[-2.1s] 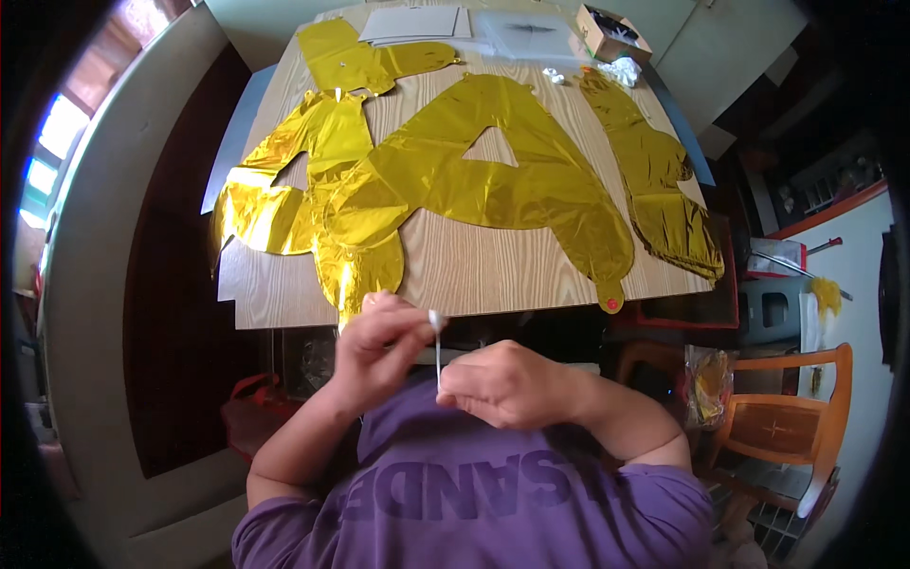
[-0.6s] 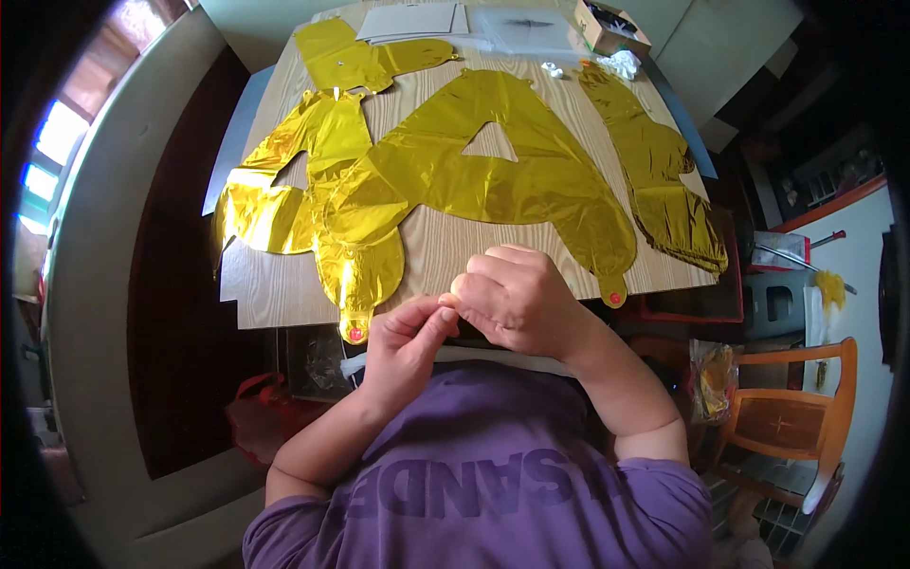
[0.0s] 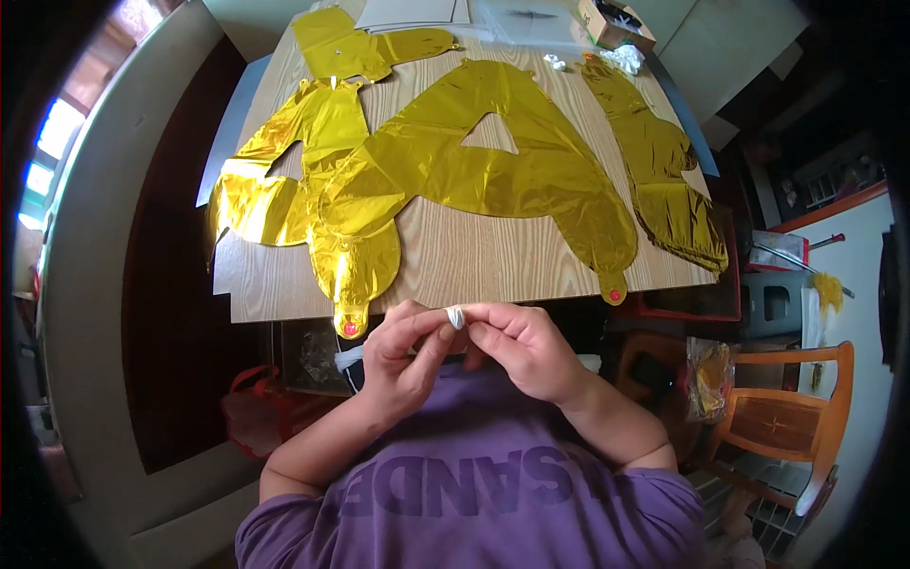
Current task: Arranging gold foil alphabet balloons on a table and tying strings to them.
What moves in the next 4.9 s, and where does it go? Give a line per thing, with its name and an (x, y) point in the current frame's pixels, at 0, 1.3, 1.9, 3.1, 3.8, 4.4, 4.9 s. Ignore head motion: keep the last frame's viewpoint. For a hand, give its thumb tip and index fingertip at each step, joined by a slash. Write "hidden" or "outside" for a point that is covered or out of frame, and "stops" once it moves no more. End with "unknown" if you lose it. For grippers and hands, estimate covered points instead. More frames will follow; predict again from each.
white ribbon string: (455, 317) (460, 334) (462, 335) (494, 278) (552, 67) (561, 63) (561, 63)
left hand: (451, 331)/(454, 317) (447, 331)/(460, 333) (458, 350)/(462, 341) (456, 289)/(488, 272) (406, 266)/(416, 257) (398, 380)/(399, 368) (424, 336)/(423, 334)
right hand: (469, 327)/(446, 317) (465, 355)/(474, 351) (469, 353)/(481, 351) (508, 273)/(512, 261) (555, 64)/(556, 66) (504, 368)/(503, 363) (464, 339)/(462, 336)

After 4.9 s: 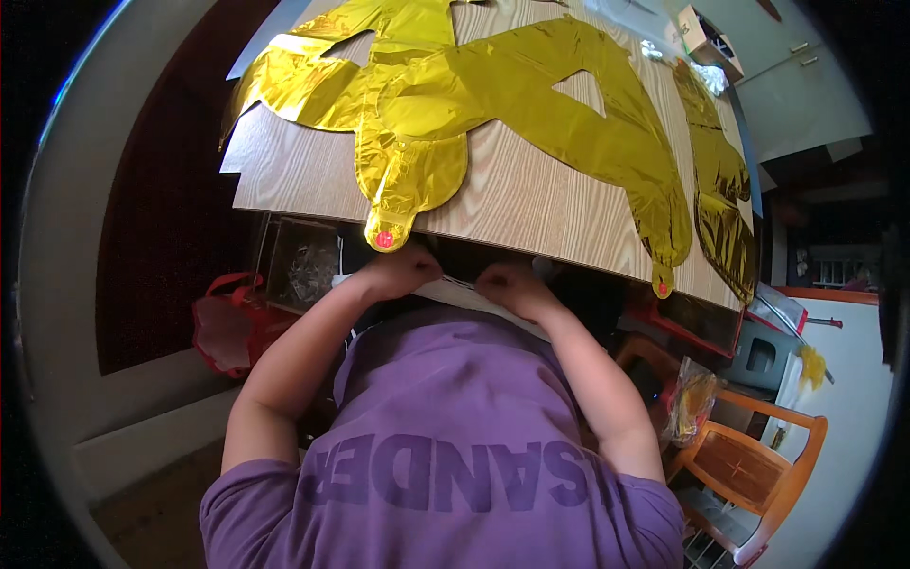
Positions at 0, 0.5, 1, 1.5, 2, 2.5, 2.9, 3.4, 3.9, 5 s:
white ribbon string: (458, 280) (460, 265) (464, 283) (471, 319) (457, 263) (507, 317) (512, 305) (483, 256) (485, 269) (491, 279)
left hand: (440, 275)/(439, 273) (441, 262)/(444, 260) (456, 335)/(468, 324) (451, 313)/(460, 330) (443, 245)/(454, 233) (483, 343)/(506, 346) (472, 322)/(488, 325) (467, 263)/(490, 259) (472, 285)/(486, 272) (480, 293)/(494, 287)
right hand: (481, 289)/(479, 286) (479, 276)/(479, 272) (497, 302)/(473, 273) (473, 338)/(478, 336) (474, 368)/(483, 359) (507, 299)/(512, 304) (521, 289)/(519, 285) (500, 336)/(505, 330) (503, 313)/(504, 308) (500, 305)/(504, 300)

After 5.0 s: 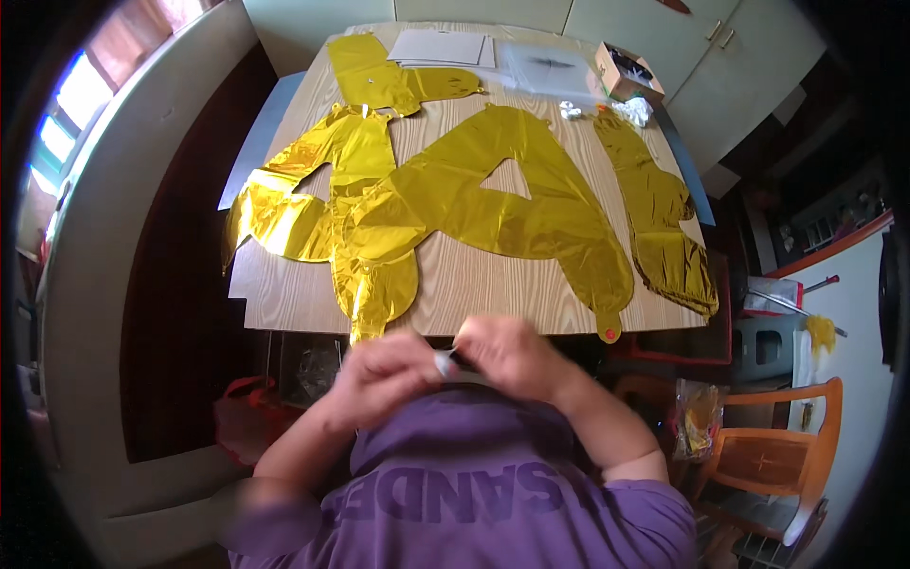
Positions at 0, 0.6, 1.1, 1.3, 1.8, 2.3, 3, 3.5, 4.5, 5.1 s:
white ribbon string: (444, 364) (424, 330) (469, 389) (463, 381) (441, 354) (456, 372) (464, 367) (453, 352) (448, 361) (464, 379)
left hand: (438, 376)/(447, 370) (424, 346)/(429, 338) (460, 405)/(468, 397) (456, 385)/(462, 380) (437, 366)/(444, 359) (447, 372)/(459, 371) (451, 374)/(464, 369) (445, 361)/(461, 357) (435, 366)/(455, 362) (440, 384)/(465, 384)
right hand: (452, 382)/(458, 378) (456, 390)/(460, 388) (474, 365)/(477, 361) (465, 394)/(467, 392) (451, 403)/(455, 400) (459, 350)/(466, 349) (456, 349)/(470, 345) (503, 347)/(505, 340) (458, 375)/(462, 363) (468, 394)/(464, 375)

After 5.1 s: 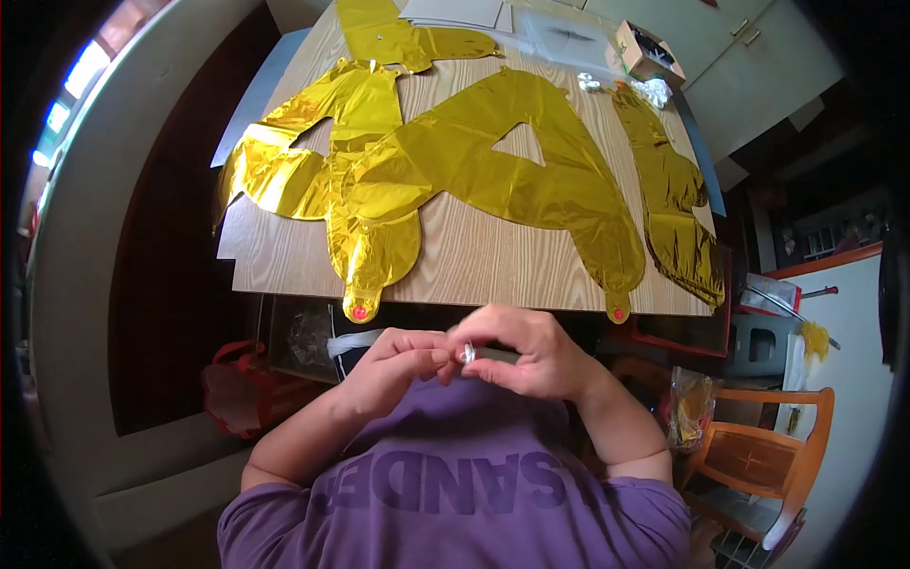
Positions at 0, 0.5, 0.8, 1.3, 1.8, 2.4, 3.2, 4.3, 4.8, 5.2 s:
white ribbon string: (468, 353) (529, 269) (616, 112) (595, 91) stops
white ribbon string: hidden hidden hidden hidden hidden (438, 339) hidden (478, 377) (476, 365) (452, 335)
left hand: (440, 356)/(466, 357) (417, 285)/(446, 287) (404, 265)/(421, 266) (400, 278)/(413, 278) (407, 393)/(409, 387) (424, 341)/(424, 338) (426, 403)/(440, 386) (457, 413)/(486, 404) (450, 380)/(470, 376) (435, 352)/(458, 340)
right hand: (471, 369)/(468, 347) (528, 274)/(539, 265) (612, 108)/(616, 116) (608, 86)/(610, 92) (493, 376)/(496, 374) (451, 345)/(452, 341) (456, 371)/(422, 341) (479, 326)/(485, 329) (476, 384)/(484, 374) (473, 364)/(479, 361)

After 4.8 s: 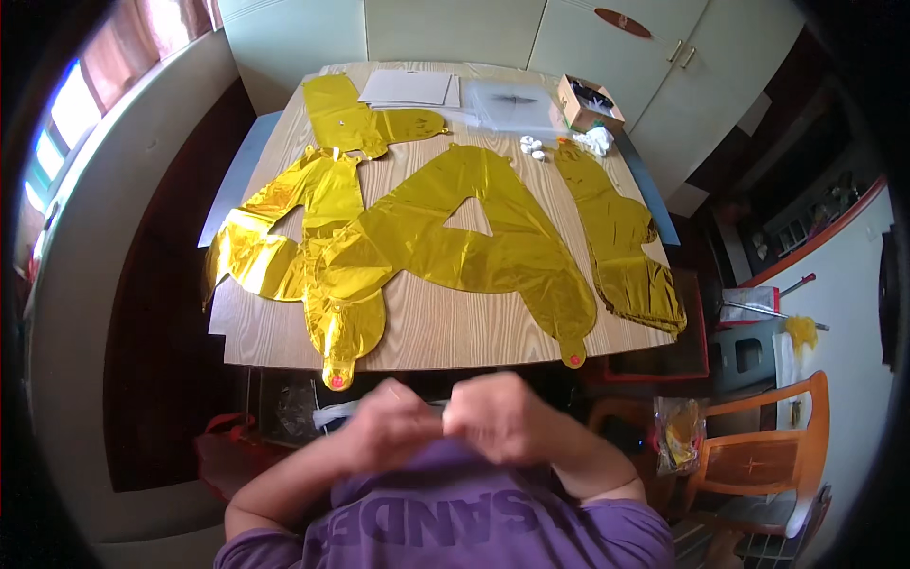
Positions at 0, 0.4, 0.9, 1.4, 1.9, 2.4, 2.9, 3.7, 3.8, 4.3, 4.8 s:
white ribbon string: (445, 418) (422, 394) (459, 436) (434, 398) (410, 359) (422, 393) (448, 416) (423, 374) (442, 411) (420, 365) (435, 376)
left hand: (425, 434)/(441, 428) (409, 409)/(426, 397) (442, 451)/(455, 445) (433, 424)/(443, 415) (404, 377)/(409, 362) (421, 407)/(430, 401) (437, 431)/(444, 427) (418, 385)/(423, 377) (431, 420)/(439, 413) (417, 375)/(429, 370) (429, 385)/(443, 383)
right hand: (445, 433)/(452, 425) (443, 418)/(448, 414) (451, 386)/(459, 389) (442, 413)/(452, 413) (442, 449)/(447, 444) (445, 411)/(447, 408) (455, 386)/(462, 385) (427, 432)/(436, 428) (445, 374)/(452, 376) (432, 418)/(439, 416) (435, 356)/(442, 359)

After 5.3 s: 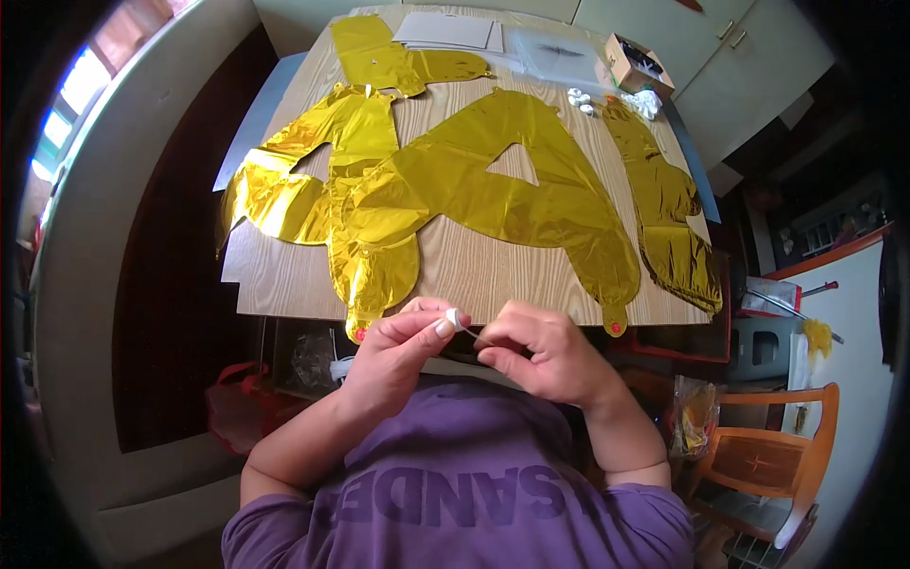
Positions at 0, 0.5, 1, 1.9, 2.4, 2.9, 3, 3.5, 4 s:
white ribbon string: (455, 319) (455, 317) (472, 331) (464, 340) (473, 354) (478, 358) (478, 365) (471, 373) hidden
left hand: (445, 320)/(466, 317) (450, 328)/(471, 322) (467, 339)/(478, 336) (454, 348)/(465, 343) (461, 362)/(475, 356) (471, 366)/(479, 365) (474, 374)/(482, 376) (470, 382)/(475, 381) (461, 362)/(467, 365)
right hand: (484, 361)/(490, 344) (453, 345)/(451, 297) (479, 340)/(488, 328) (500, 353)/(492, 339) (489, 369)/(475, 340) (488, 378)/(484, 346) (490, 385)/(485, 353) (482, 392)/(485, 368) (477, 381)/(482, 362)

